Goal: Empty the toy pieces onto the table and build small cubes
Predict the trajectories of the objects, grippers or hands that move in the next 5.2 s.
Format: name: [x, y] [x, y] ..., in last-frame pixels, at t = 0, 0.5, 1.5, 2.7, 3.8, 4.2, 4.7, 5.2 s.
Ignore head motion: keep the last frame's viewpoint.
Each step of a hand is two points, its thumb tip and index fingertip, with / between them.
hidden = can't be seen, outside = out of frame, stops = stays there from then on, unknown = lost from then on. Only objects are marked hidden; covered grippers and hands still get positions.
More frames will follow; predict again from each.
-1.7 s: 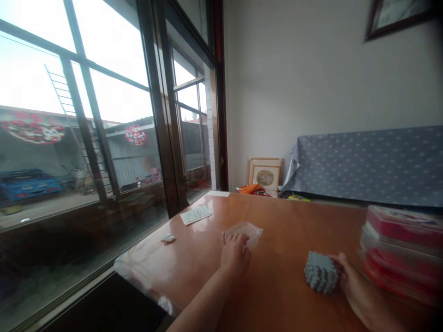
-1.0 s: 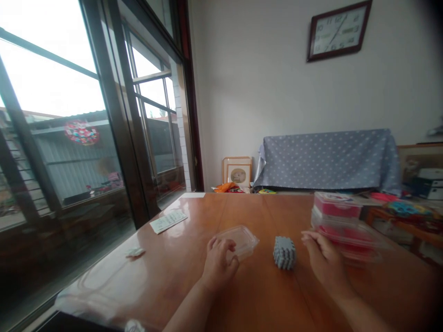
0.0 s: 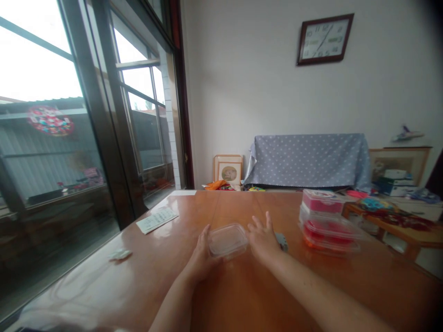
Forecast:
clear plastic container: [228, 244] [225, 246] [235, 249] [236, 249] [247, 251] stops
clear plastic lid: [228, 238] [225, 235] [229, 222] [208, 232] stops
left hand: [220, 259]/[208, 227] [220, 251]/[201, 224] [216, 237]/[206, 221] [205, 235]/[196, 232] [226, 244]/[227, 238] [227, 241]/[229, 236] [225, 237]/[222, 231] [265, 236]/[264, 226]
right hand: [253, 239]/[246, 238] [250, 236]/[247, 241] [252, 221]/[246, 221] [240, 261]/[234, 260] [280, 230]/[275, 228] [292, 223]/[286, 226] [293, 224]/[279, 226] [290, 224]/[275, 223]

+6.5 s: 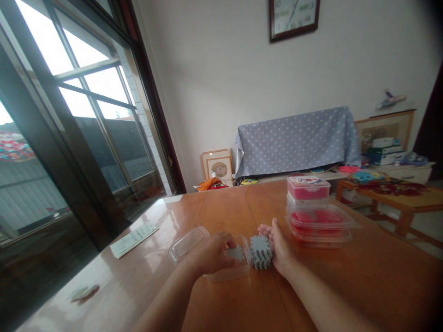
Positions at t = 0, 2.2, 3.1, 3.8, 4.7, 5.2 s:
gray toothed square toy piece: [260, 243] [259, 243] [239, 256] [239, 258] hidden hidden
gray toothed square toy piece: hidden hidden [260, 243] [260, 243] [258, 241] [236, 250]
left hand: [234, 262]/[234, 249] [257, 253]/[260, 234] [237, 268]/[237, 255] [231, 249]/[235, 248] [257, 253]/[257, 233] [234, 261]/[233, 246]

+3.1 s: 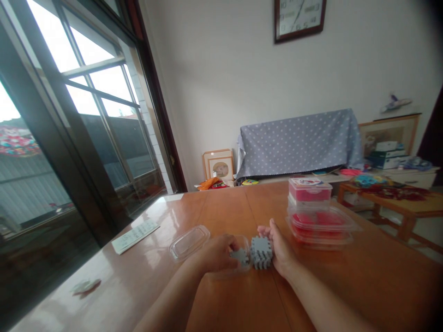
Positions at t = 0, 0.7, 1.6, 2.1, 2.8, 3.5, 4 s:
gray toothed square toy piece: [260, 243] [260, 243] [258, 241] [236, 250] [240, 255] stops
left hand: [237, 267]/[237, 254] [231, 248]/[235, 247] [257, 252]/[257, 233] [234, 260]/[234, 245] [237, 264]/[238, 249] [235, 267]/[238, 253] [239, 244]/[241, 238]

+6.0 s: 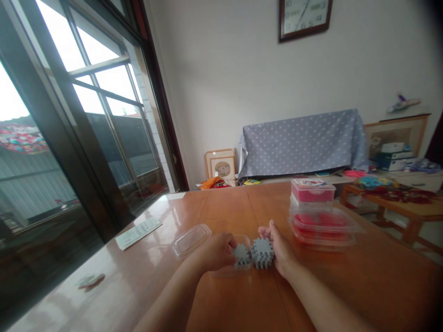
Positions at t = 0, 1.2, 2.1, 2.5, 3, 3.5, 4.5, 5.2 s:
gray toothed square toy piece: [262, 246] [261, 245] [240, 252] [241, 252] hidden hidden hidden hidden
gray toothed square toy piece: hidden hidden [262, 248] [262, 248] [262, 248] [261, 242] [242, 254] [242, 254]
left hand: [231, 261]/[236, 252] [260, 258]/[261, 241] [234, 262]/[235, 250] [234, 261]/[237, 251] [259, 256]/[260, 240] [260, 253]/[259, 237] [246, 248]/[248, 238] [260, 252]/[261, 237]

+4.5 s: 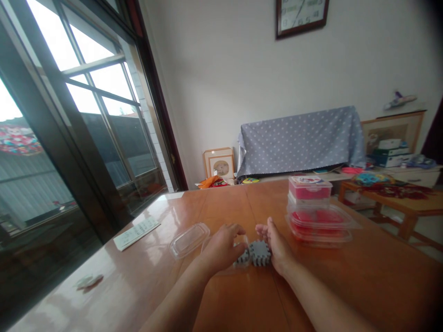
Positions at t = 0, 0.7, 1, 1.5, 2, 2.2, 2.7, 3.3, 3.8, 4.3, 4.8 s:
gray toothed square toy piece: [259, 248] [257, 240] [228, 241] [220, 258] hidden hidden hidden [220, 266] hidden hidden hidden
gray toothed square toy piece: hidden hidden [258, 250] [258, 250] [258, 250] [258, 249] [257, 241] [220, 250] [222, 256] stops
left hand: [243, 246]/[246, 237] [258, 250]/[258, 235] [227, 248]/[228, 237] [219, 264]/[220, 252] [239, 246]/[241, 239] [261, 260]/[262, 242] [260, 253]/[260, 236] [219, 262]/[221, 247] [218, 261]/[222, 254] [223, 264]/[230, 252] [217, 263]/[227, 258]

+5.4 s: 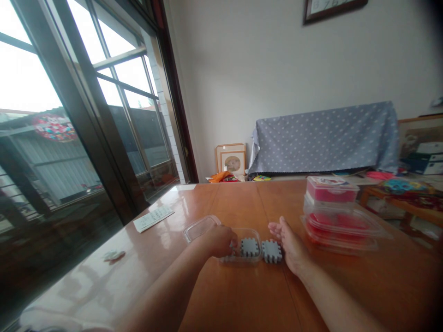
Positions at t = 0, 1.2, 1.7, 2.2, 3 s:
left hand: [230, 252]/[236, 251] [222, 229]/[224, 227] [220, 231]/[221, 228] [220, 233]/[220, 229] [220, 227]/[221, 229]
right hand: [282, 219]/[270, 225] [274, 237]/[270, 226] [274, 258]/[268, 240] [274, 264]/[267, 236] [275, 257]/[272, 245]

